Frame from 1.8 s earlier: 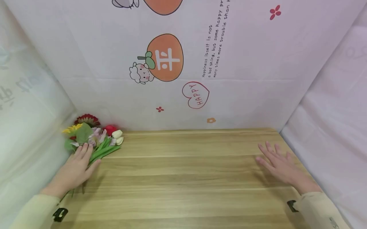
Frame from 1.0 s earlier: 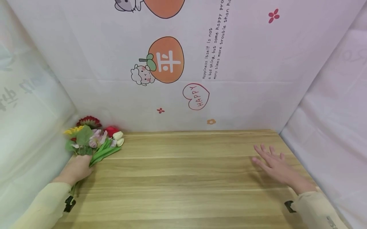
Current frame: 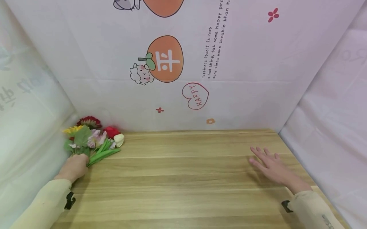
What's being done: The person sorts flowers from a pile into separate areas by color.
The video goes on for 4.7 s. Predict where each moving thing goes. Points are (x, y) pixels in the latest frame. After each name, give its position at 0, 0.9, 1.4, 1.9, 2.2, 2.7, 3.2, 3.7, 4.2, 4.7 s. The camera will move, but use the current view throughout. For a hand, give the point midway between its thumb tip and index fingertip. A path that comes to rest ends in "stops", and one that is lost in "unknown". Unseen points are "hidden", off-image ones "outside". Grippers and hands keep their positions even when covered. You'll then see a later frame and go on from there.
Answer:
white tulip: (99, 153) (97, 142) (105, 132) (119, 130) (129, 129) (146, 129) (165, 129) (180, 129) (187, 130) (188, 131)
left hand: (87, 166) (96, 152) (107, 141) (124, 139) (133, 137) (151, 136) (170, 136) (185, 137) (193, 138) (193, 139)
right hand: (255, 154) (253, 153) (250, 152) (245, 152) (242, 151) (230, 152) (214, 156) (198, 159) (190, 162) (191, 164)

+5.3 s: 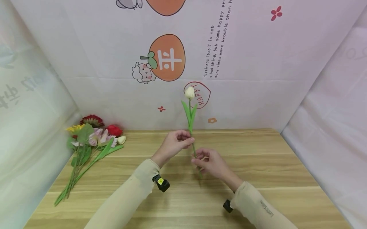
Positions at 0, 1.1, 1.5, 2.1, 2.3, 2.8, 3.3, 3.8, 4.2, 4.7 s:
white tulip: (191, 129) (237, 133) (249, 136) (257, 142) (260, 144) (265, 149) (265, 150) stops
left hand: (197, 139) (150, 151) (136, 158) (118, 161) (114, 162) (108, 165) (105, 166) (102, 167) stops
right hand: (196, 159) (243, 161) (257, 163) (267, 167) (270, 169) (276, 171) stops

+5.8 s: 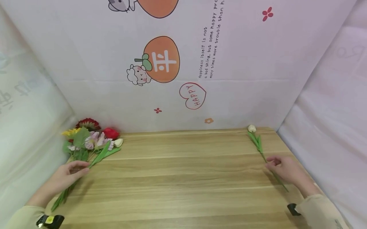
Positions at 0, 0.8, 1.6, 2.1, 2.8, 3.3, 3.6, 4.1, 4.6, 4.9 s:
dark red flower with leafy stem: (81, 149) (81, 149) (81, 149) (81, 149) (81, 149) (80, 148) (79, 145) (84, 138) (94, 135) (101, 134)
left hand: (93, 167) (87, 164) (81, 166) (81, 170) (80, 169) (79, 167) (80, 165) (87, 159) (98, 156) (104, 155)
right hand: (270, 162) (267, 159) (264, 159) (264, 161) (264, 163) (263, 162) stops

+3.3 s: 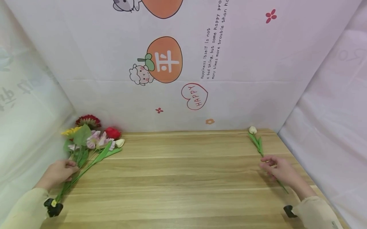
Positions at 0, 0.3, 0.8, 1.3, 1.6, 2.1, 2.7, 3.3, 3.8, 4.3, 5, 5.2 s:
dark red flower with leafy stem: (81, 147) (81, 144) (86, 137) (96, 134) (103, 133) (119, 131) (142, 130) (166, 130) (181, 135) (191, 138) (197, 139) (199, 137)
left hand: (80, 167) (81, 164) (88, 158) (99, 155) (105, 154) (120, 154) (143, 153) (168, 153) (183, 158) (194, 161) (200, 165) (201, 169)
right hand: (264, 163) (263, 163) (263, 163) (262, 164) (262, 164) (258, 163) (248, 159) (229, 151) (207, 148) (195, 148) (198, 149) (200, 147)

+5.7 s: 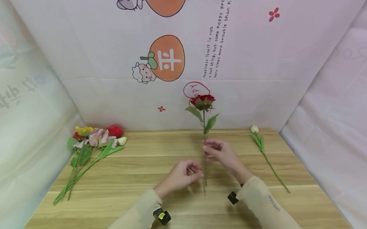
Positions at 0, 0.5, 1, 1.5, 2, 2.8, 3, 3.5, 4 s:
dark red flower with leafy stem: (205, 137) (218, 142) (229, 147) (232, 152) (235, 155) (236, 158) stops
left hand: (206, 173) (173, 166) (140, 163) (118, 161) (105, 161) (97, 161) (96, 161) stops
right hand: (207, 146) (221, 150) (233, 153) (236, 156) (238, 159) stops

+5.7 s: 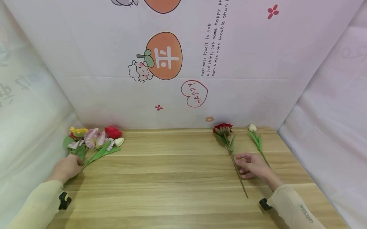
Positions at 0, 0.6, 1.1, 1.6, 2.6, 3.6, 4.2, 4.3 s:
pale pink flower: (93, 141) (96, 144) (96, 144) (97, 141) (96, 136) (110, 131) (123, 128) (124, 128)
left hand: (86, 165) (85, 166) (85, 165) (85, 162) (88, 156) (108, 151) (120, 150) (122, 149)
right hand: (239, 160) (239, 160) (239, 160) (239, 159) (239, 159) (237, 158) (231, 157) (230, 157)

